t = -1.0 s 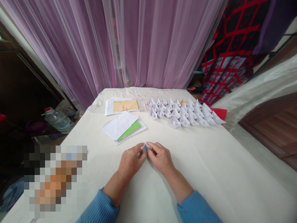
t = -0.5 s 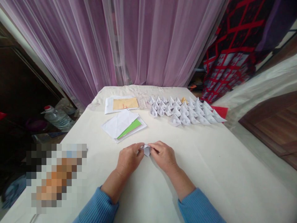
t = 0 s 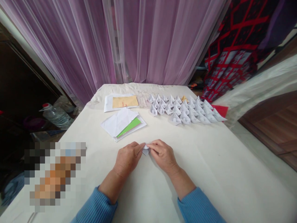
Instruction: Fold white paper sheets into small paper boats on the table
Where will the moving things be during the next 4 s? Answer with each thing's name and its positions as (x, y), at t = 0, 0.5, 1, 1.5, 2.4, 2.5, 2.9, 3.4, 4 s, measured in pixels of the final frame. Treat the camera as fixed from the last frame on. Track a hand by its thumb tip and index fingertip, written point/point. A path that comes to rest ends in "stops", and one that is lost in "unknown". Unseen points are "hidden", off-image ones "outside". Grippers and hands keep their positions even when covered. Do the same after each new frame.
left hand: (140, 149)/(145, 144) (137, 149)/(143, 145) (142, 151)/(143, 146) (142, 150)/(143, 145) (141, 150)/(144, 144) (142, 151)/(144, 143) (142, 151)/(143, 142) (141, 149)/(141, 139) (140, 151)/(141, 140)
right hand: (153, 148)/(145, 145) (152, 150)/(145, 150) (152, 152)/(145, 153) (149, 153)/(145, 149) (150, 151)/(146, 147) (150, 150)/(146, 146) (150, 152)/(146, 148) (150, 148)/(146, 144) (149, 148)/(144, 145)

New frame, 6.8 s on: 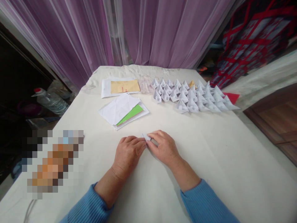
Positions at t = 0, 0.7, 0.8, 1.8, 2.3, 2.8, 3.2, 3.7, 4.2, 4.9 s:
white folded paper boat: (145, 138) (145, 139) (145, 139) (143, 142) (144, 143) (145, 140) (144, 140) (143, 142) stops
left hand: (146, 145)/(147, 145) (147, 154)/(149, 143) (148, 156)/(149, 144) (149, 165)/(146, 148) (149, 162)/(146, 146) (147, 158)/(147, 145) stops
right hand: (149, 140)/(146, 136) (151, 138)/(146, 136) (152, 137)/(147, 136) (145, 143)/(142, 136) (148, 145)/(145, 134) (151, 150)/(147, 139) (148, 151)/(143, 139) (147, 146)/(144, 137) stops

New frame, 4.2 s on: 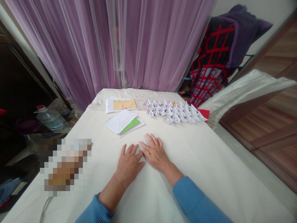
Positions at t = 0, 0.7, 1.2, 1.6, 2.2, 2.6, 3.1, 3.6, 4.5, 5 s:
white folded paper boat: (140, 148) (141, 147) (142, 145) (142, 145) (143, 143) (146, 133) (149, 133) stops
left hand: (143, 161)/(144, 151) (144, 160)/(144, 151) (143, 159)/(144, 150) (138, 151)/(141, 148) (140, 146)/(138, 144) (145, 135)/(143, 133) (149, 128)/(147, 132) (146, 128)/(145, 132) (149, 129)/(148, 132) (146, 130)/(147, 132)
right hand: (143, 148)/(139, 142) (144, 150)/(141, 142) (147, 149)/(144, 141) (148, 149)/(148, 142) (150, 148)/(148, 145) (148, 131)/(147, 135) (150, 129)/(150, 132) stops

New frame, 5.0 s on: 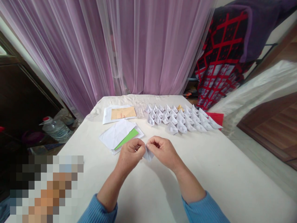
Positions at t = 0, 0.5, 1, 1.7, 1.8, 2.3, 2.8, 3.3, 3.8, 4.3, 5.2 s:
white folded paper boat: (148, 153) (147, 153) (147, 154) (146, 144) (146, 143) (145, 139) (145, 147) (144, 148) (142, 149) (143, 148) (145, 145)
left hand: (143, 148)/(144, 150) (143, 148)/(144, 150) (144, 147)/(144, 149) (140, 138)/(139, 141) (139, 137)/(137, 140) (134, 137)/(133, 140) (132, 147)/(132, 150) (132, 147)/(132, 150) (134, 146)/(133, 145) (141, 150)/(139, 150) (138, 149)/(139, 149)
right hand: (149, 145)/(149, 149) (148, 145)/(147, 149) (148, 145)/(148, 149) (153, 138)/(153, 142) (154, 138)/(154, 141) (159, 135)/(157, 139) (156, 143)/(156, 145) (155, 145)/(151, 143) (148, 148)/(148, 150) (146, 150)/(148, 149) (148, 147)/(150, 143)

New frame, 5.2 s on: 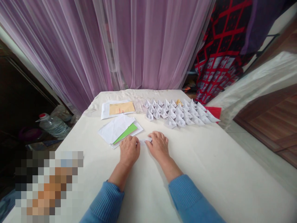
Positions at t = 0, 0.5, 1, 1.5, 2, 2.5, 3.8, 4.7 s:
left hand: (138, 143)/(138, 143) (140, 141)/(138, 141) (139, 140)/(137, 142) (139, 140)/(137, 139) (139, 145)/(138, 139) (137, 146)/(141, 144) (143, 147)/(145, 148) (142, 149)/(144, 144)
right hand: (147, 141)/(149, 137) (144, 139)/(148, 133) (148, 140)/(151, 131) (143, 141)/(149, 131) (150, 143)/(152, 133) (154, 139)/(150, 137) (150, 141)/(149, 144) (152, 147)/(151, 143)

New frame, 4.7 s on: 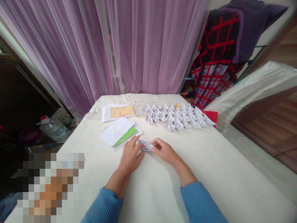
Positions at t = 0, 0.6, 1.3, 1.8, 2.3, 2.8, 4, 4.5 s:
white folded paper boat: (146, 146) (147, 147) (145, 152) (144, 154) (145, 152) (145, 151) stops
left hand: (141, 152)/(144, 147) (141, 151)/(145, 150) (141, 149)/(144, 148) (141, 149)/(142, 151) (139, 151)/(141, 144) (140, 153)/(142, 144) (140, 150)/(140, 144) (138, 145)/(140, 144)
right hand: (151, 149)/(151, 146) (152, 146)/(151, 147) (148, 149)/(147, 150) (147, 150)/(147, 153) (149, 149)/(147, 151) (149, 150)/(147, 147) (149, 149)/(146, 142) (140, 156)/(142, 157)

